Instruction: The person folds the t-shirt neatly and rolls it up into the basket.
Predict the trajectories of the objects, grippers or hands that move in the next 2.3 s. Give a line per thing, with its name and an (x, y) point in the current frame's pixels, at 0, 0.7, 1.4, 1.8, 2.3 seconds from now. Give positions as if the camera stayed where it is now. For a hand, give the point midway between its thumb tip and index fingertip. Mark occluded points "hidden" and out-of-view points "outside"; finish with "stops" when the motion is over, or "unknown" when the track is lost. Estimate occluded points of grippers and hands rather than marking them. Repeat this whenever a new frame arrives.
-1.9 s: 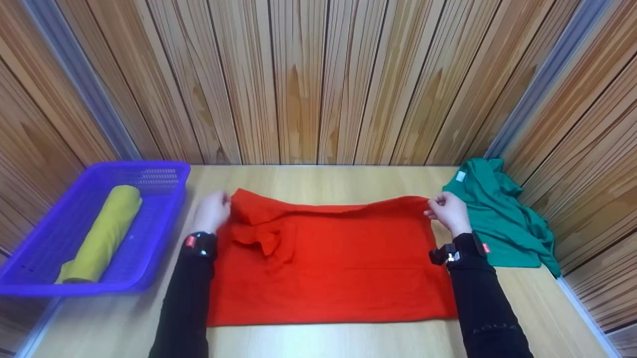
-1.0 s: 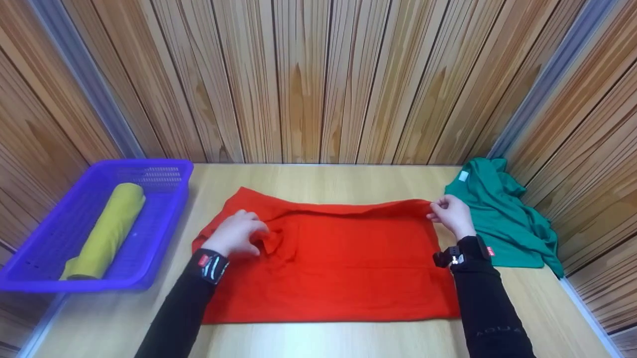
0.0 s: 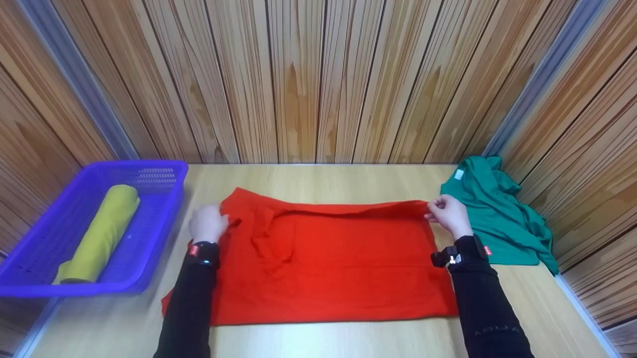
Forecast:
left hand: (230, 214) (221, 204) (240, 166) (234, 158) (238, 150)
right hand: (434, 206) (432, 205) (433, 205) (442, 193) (446, 190)

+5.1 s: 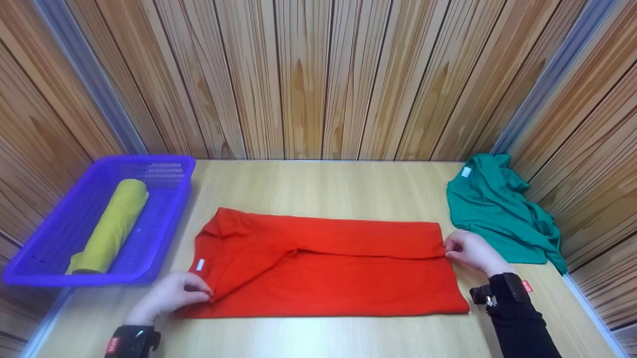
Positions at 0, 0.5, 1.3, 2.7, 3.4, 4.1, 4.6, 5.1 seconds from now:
left hand: (216, 297) (219, 306) (222, 298) (253, 258) (283, 291) (289, 297) (277, 287) (267, 288)
right hand: (453, 254) (452, 254) (448, 256) (448, 256) (448, 256) (447, 255) (426, 248) (417, 261)

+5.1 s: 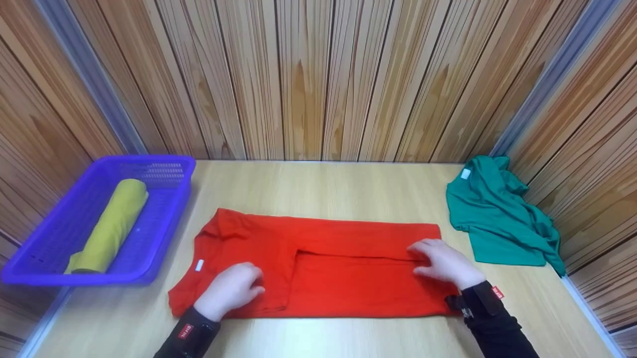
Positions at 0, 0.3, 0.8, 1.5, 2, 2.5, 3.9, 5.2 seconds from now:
red t-shirt: (322, 267) (323, 267) (320, 259) (321, 232) (321, 226) (321, 226) (321, 216) (320, 216)
left hand: (266, 289) (268, 293) (273, 288) (282, 251) (289, 241) (321, 268) (302, 227) (365, 270)
right hand: (416, 263) (416, 268) (416, 260) (412, 238) (410, 234) (411, 234) (403, 248) (385, 223)

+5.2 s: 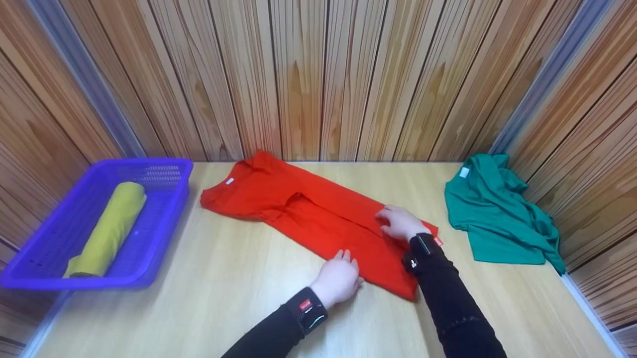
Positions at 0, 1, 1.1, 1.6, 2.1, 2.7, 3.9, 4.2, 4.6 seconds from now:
left hand: (363, 270) (331, 240) (329, 241) (325, 241) (329, 253) (332, 267) (328, 243) (326, 241) (320, 234)
right hand: (383, 223) (375, 249) (372, 252) (365, 255) (357, 224) (348, 219) (358, 241) (350, 247) (347, 235)

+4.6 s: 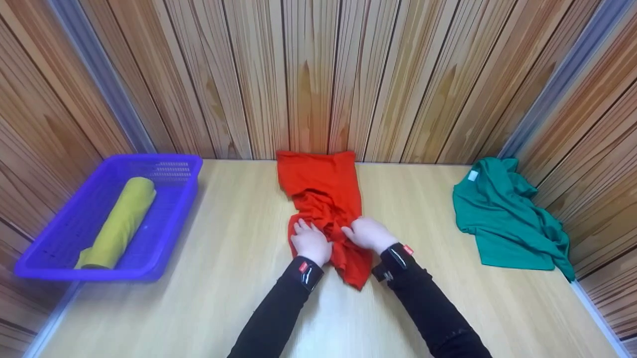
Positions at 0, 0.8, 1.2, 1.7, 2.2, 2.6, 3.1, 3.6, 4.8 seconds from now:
red t-shirt: (326, 209) (325, 210) (326, 212) (324, 213) (324, 214) (324, 214) (325, 215) (323, 218) (319, 221)
left hand: (327, 234) (320, 235) (312, 243) (299, 256) (293, 265) (294, 265) (291, 267) (286, 267) (282, 263)
right hand: (353, 236) (353, 227) (364, 227) (371, 241) (374, 269) (372, 272) (373, 270) (373, 277) (389, 265)

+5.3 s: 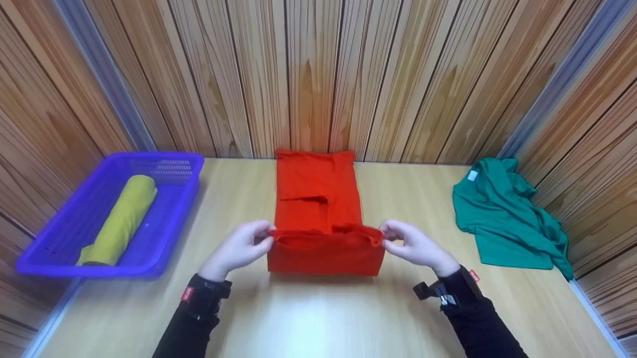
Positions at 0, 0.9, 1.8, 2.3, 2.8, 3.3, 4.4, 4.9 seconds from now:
left hand: (280, 240) (282, 235) (274, 237) (290, 258) (289, 270) (286, 274) (282, 278) (281, 270)
right hand: (384, 242) (369, 232) (374, 232) (364, 256) (360, 271) (361, 274) (365, 275) (367, 264)

